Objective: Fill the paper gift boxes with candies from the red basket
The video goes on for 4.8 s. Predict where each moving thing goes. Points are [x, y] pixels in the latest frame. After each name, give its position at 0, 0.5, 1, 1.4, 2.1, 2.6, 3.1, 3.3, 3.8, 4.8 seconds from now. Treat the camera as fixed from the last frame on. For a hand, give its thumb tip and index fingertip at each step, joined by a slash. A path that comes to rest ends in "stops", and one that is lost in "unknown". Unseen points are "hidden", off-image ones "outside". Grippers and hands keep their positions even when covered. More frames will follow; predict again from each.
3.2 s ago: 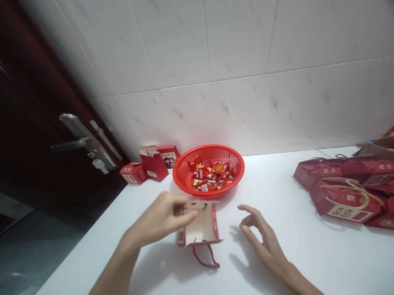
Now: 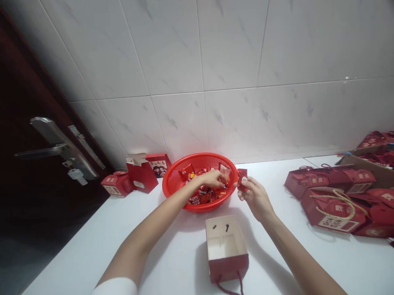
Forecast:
handful of red wrapped candies: [242, 177] [240, 170] [228, 167] [229, 167] [225, 170] stops
left hand: [223, 185]/[227, 186] [213, 187]/[216, 184] [210, 201]/[217, 195] [214, 188]/[216, 185] [215, 171]/[213, 166] [216, 168]/[217, 159] [213, 173]/[217, 167] [199, 205]/[213, 200] [206, 189]/[210, 180] [211, 169]/[211, 165]
right hand: [240, 181]/[242, 183] [237, 172]/[239, 172] [224, 166]/[229, 168] [226, 167]/[229, 169] [221, 167]/[222, 169] [220, 168]/[221, 168] [221, 168]/[222, 168] [221, 168]/[223, 169] [221, 168]/[223, 169] [219, 169]/[222, 172]

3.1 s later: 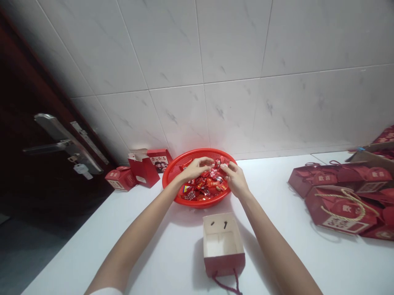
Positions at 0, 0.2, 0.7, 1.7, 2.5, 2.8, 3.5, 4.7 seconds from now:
left hand: [212, 169]/[217, 163] [198, 201]/[212, 196] [206, 185]/[210, 176] [210, 165]/[211, 161] [214, 164]/[213, 171] [219, 163]/[219, 166] [223, 165]/[220, 166] [217, 164]/[216, 171]

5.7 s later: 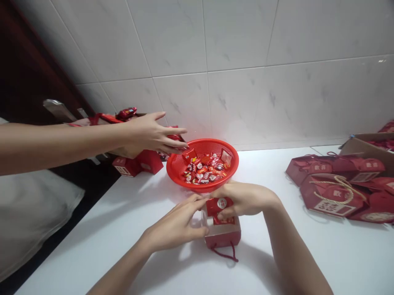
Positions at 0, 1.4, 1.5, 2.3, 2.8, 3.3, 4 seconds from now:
handful of red wrapped candies: [220, 209] [224, 220] [224, 220] hidden hidden hidden hidden
left hand: [209, 229]/[217, 212] [210, 218]/[217, 199] [207, 218]/[217, 206] [214, 218]/[217, 212] [217, 212]/[225, 198] [224, 223]/[228, 211] [227, 218]/[220, 209]
right hand: [219, 217]/[213, 214] [241, 219]/[235, 203] [244, 217]/[240, 206] [241, 218]/[238, 199] [236, 220]/[226, 204] [233, 217]/[235, 196] [244, 228]/[243, 211]

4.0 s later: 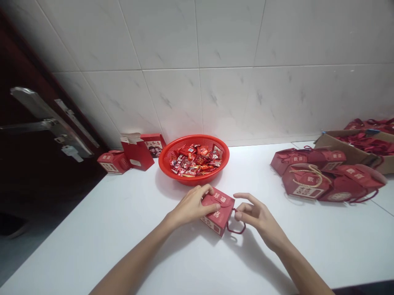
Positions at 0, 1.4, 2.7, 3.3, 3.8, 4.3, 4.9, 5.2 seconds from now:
red gift box with cord handles: [217, 211] [211, 215] outside [392, 217] hidden hidden hidden hidden
red gift box with oval window: [137, 152] [137, 152] [137, 152] [137, 152] [137, 152] [137, 153] [132, 159] [172, 198]
left hand: [219, 205]/[212, 199] [191, 190]/[198, 186] [189, 218]/[199, 205] [180, 208]/[190, 198] [125, 152]/[129, 147] [131, 145]/[137, 144] [122, 135]/[129, 141] [167, 168]/[175, 177]
right hand: [234, 211]/[233, 198] [219, 211]/[213, 207] [392, 190]/outside unknown

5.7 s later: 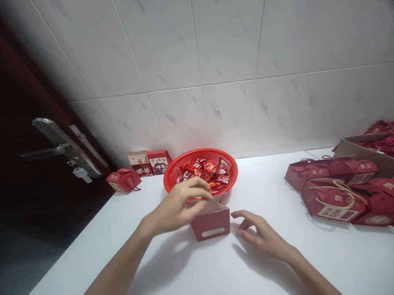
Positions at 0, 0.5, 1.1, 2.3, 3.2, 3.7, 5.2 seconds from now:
handful of red wrapped candies: hidden hidden hidden [214, 166] [226, 159] [230, 157] [224, 159]
left hand: [204, 199]/[214, 205] [214, 182]/[217, 167] [206, 168]/[209, 168] [202, 163]/[202, 155] [196, 167]/[202, 164] [218, 175]/[222, 173] [212, 158]/[210, 164]
right hand: [237, 229]/[230, 219] [237, 223]/[232, 217] [239, 200]/[234, 198] [206, 167]/[211, 166] [227, 153]/[227, 155] [232, 151]/[231, 153] [226, 154]/[226, 154]

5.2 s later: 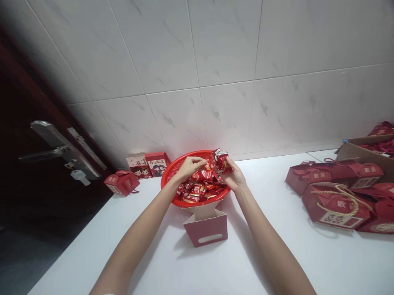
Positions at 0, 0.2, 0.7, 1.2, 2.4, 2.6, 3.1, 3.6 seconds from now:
handful of red wrapped candies: [222, 162] [217, 163] [220, 161] [195, 199] hidden hidden hidden hidden
left hand: [209, 162]/[208, 167] [210, 160]/[211, 162] [192, 208]/[196, 219] [195, 208]/[199, 201] [202, 223]/[201, 198] [201, 220]/[200, 199] [198, 212]/[200, 204] [192, 217]/[197, 211]
right hand: [224, 157]/[224, 157] [220, 157]/[220, 157] [223, 155]/[220, 153] [197, 197]/[193, 188] [204, 216]/[198, 215] [205, 211]/[197, 212] [218, 217]/[214, 189] [219, 207]/[217, 206]

